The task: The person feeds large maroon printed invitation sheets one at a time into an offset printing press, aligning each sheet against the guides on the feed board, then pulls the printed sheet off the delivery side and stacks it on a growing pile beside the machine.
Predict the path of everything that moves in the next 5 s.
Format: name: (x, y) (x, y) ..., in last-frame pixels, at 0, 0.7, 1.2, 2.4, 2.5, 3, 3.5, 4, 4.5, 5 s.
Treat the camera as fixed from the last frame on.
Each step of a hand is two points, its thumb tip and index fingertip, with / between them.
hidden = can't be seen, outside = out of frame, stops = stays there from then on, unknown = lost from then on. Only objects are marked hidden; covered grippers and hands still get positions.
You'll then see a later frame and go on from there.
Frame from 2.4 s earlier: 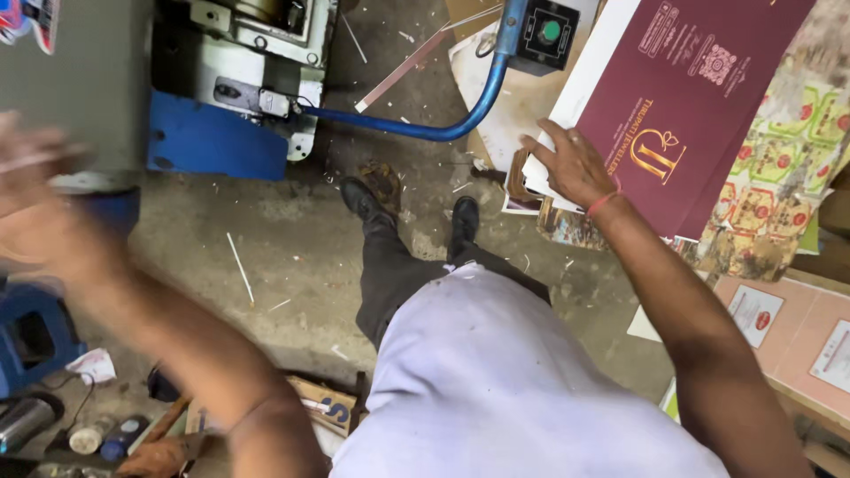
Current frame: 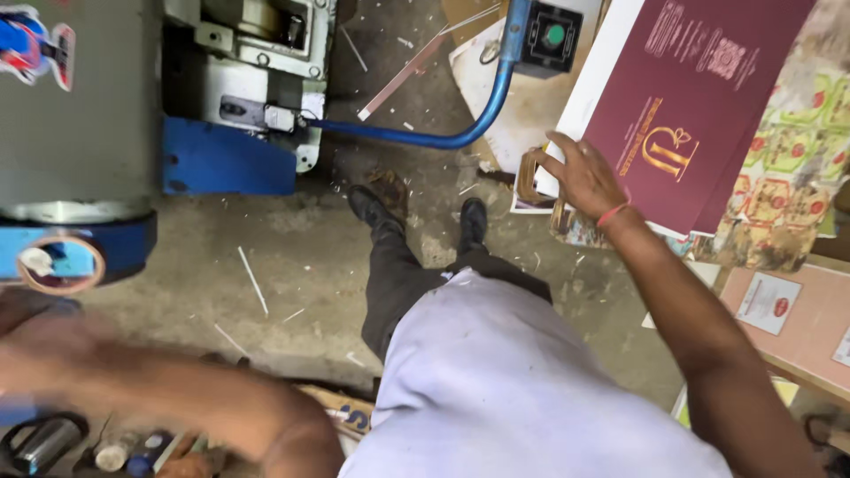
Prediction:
maroon printed sheet: (688, 82) (703, 44) outside hidden hidden hidden outside outside hidden hidden
maroon printed sheet: hidden hidden hidden (681, 90) (681, 90) (685, 72) (688, 25) outside outside hidden
left hand: (39, 242)/(34, 232) (524, 150)/(522, 122) (461, 66)/(502, 13) outside (80, 224)/(67, 220) (515, 166)/(510, 123) (608, 103)/(656, 74) (194, 59)/(183, 37) outside unknown
right hand: (566, 175)/(546, 159) (546, 182)/(541, 147) (611, 144)/(630, 106) (575, 168)/(571, 163) (565, 167)/(545, 148) (536, 169)/(529, 137) (626, 141)/(640, 122) (398, 87)/(363, 61) (519, 122)/(519, 120) (563, 169)/(547, 155)

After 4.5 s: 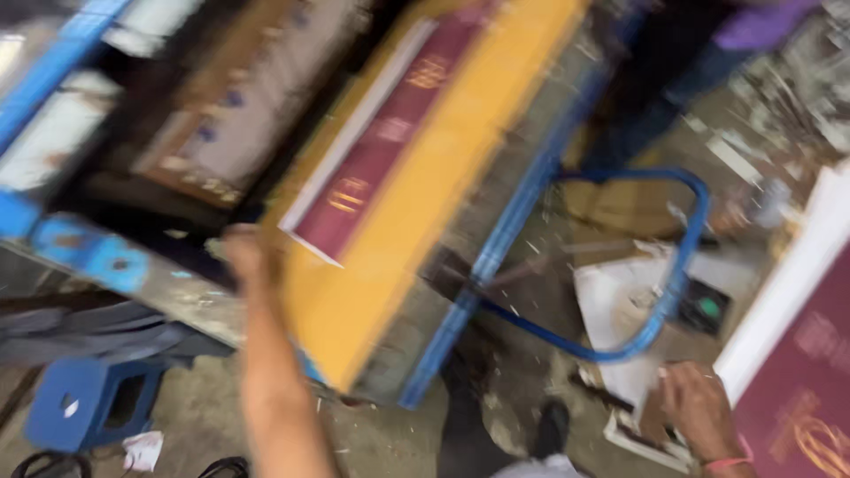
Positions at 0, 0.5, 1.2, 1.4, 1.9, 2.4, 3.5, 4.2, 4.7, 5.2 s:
maroon printed sheet: (797, 345) (797, 345) (848, 401) (813, 405) (835, 376) (846, 387) outside (609, 145) (443, 161) hidden
right hand: (662, 375)/(661, 374) (691, 430)/(675, 410) (700, 431)/(694, 411) outside (685, 390)/(683, 382) (685, 405)/(669, 389) (757, 475)/(791, 451) (655, 337)/(635, 301) (570, 352)/(570, 348) (687, 429)/(690, 422)

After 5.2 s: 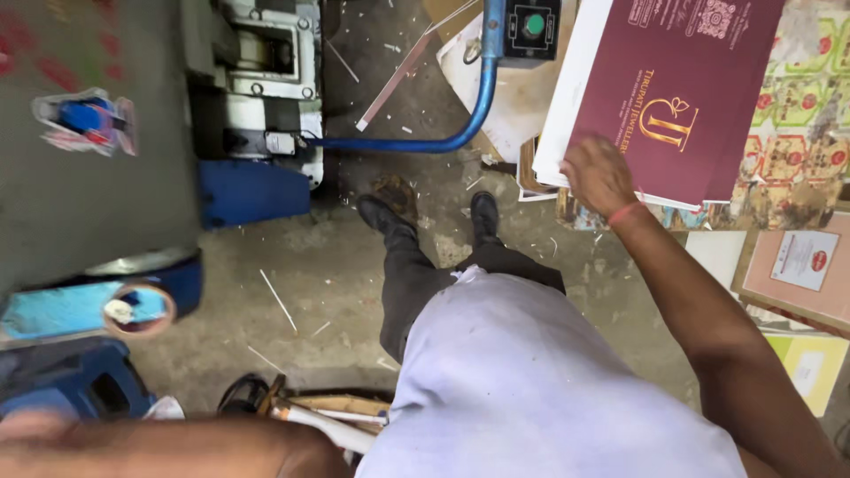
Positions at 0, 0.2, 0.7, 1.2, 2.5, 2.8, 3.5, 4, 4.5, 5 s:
maroon printed sheet: (671, 80) (671, 80) (670, 41) outside hidden hidden hidden hidden hidden hidden
maroon printed sheet: hidden hidden hidden (671, 62) (671, 62) (671, 62) outside outside outside hidden
left hand: outside (222, 217)/(222, 202) (499, 148)/(492, 109) (595, 78)/(648, 25) unknown
right hand: (567, 164)/(569, 156) (560, 160)/(522, 148) (520, 159)/(511, 135) (628, 122)/(655, 81) (569, 154)/(562, 144) (560, 158)/(523, 147) (610, 156)/(631, 114) (425, 103)/(386, 78) (391, 133)/(400, 129) (573, 170)/(539, 158)

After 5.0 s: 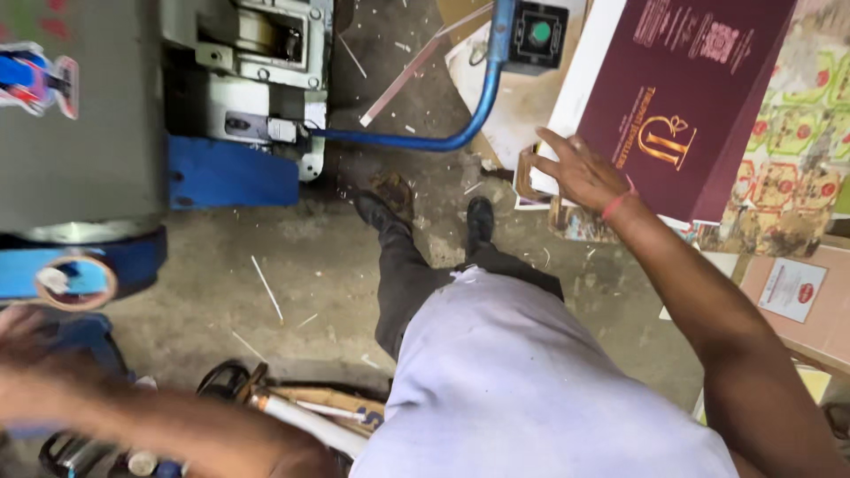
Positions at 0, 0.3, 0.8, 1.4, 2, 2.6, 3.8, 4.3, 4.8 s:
maroon printed sheet: (677, 80) (677, 80) (660, 88) (683, 69) (686, 66) (681, 25) outside outside hidden
right hand: (564, 175)/(531, 160) (552, 162)/(524, 154) (663, 192)/(664, 195) (553, 165)/(522, 141) (528, 179)/(528, 149) (616, 138)/(619, 137) (411, 96)/(370, 67) (466, 139)/(455, 129) (566, 172)/(551, 162)

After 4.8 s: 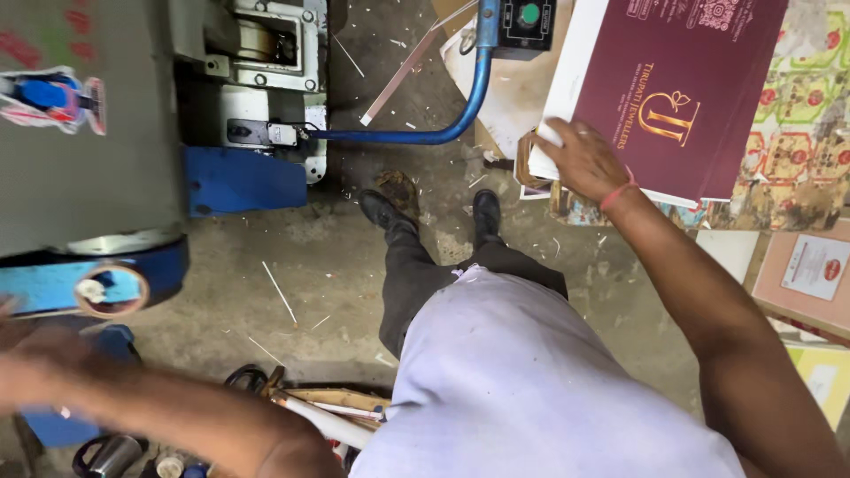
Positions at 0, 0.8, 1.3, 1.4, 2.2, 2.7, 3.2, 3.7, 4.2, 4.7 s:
maroon printed sheet: (671, 77) (684, 46) (665, 39) (679, 24) (676, 20) (675, 24) outside outside (633, 18) (661, 57)
right hand: (563, 157)/(547, 147) (555, 162)/(546, 139) (549, 136)/(552, 131) (533, 126)/(530, 116) (527, 142)/(515, 119) (525, 152)/(515, 121) (598, 172)/(608, 134) (593, 62)/(613, 14) (692, 211)/(683, 180) (543, 144)/(541, 134)

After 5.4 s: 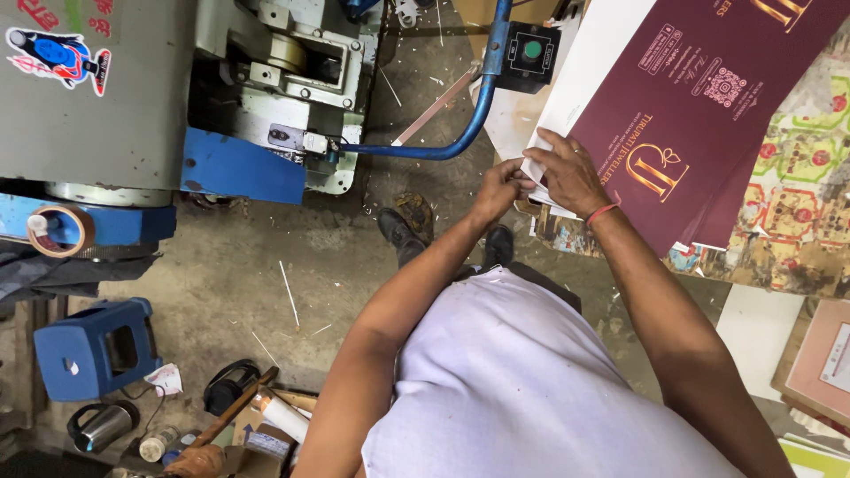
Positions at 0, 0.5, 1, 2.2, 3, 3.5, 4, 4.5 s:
maroon printed sheet: (691, 86) (710, 61) (711, 86) (670, 44) outside outside outside hidden
maroon printed sheet: (597, 101) (597, 101) (597, 101) (597, 101) (597, 101) (597, 101) (597, 101) (637, 97)
left hand: (522, 182)/(534, 161) (533, 145)/(539, 125) (553, 149)/(562, 152) (514, 162)/(516, 130) outside (167, 91)/(162, 71) outside (342, 142)/(342, 124)
right hand: (541, 161)/(520, 145) (540, 151)/(544, 139) (571, 152)/(576, 135) (575, 211)/(599, 165) (619, 111)/(648, 68) (313, 80)/(272, 57) (521, 135)/(518, 106) (532, 185)/(563, 141)

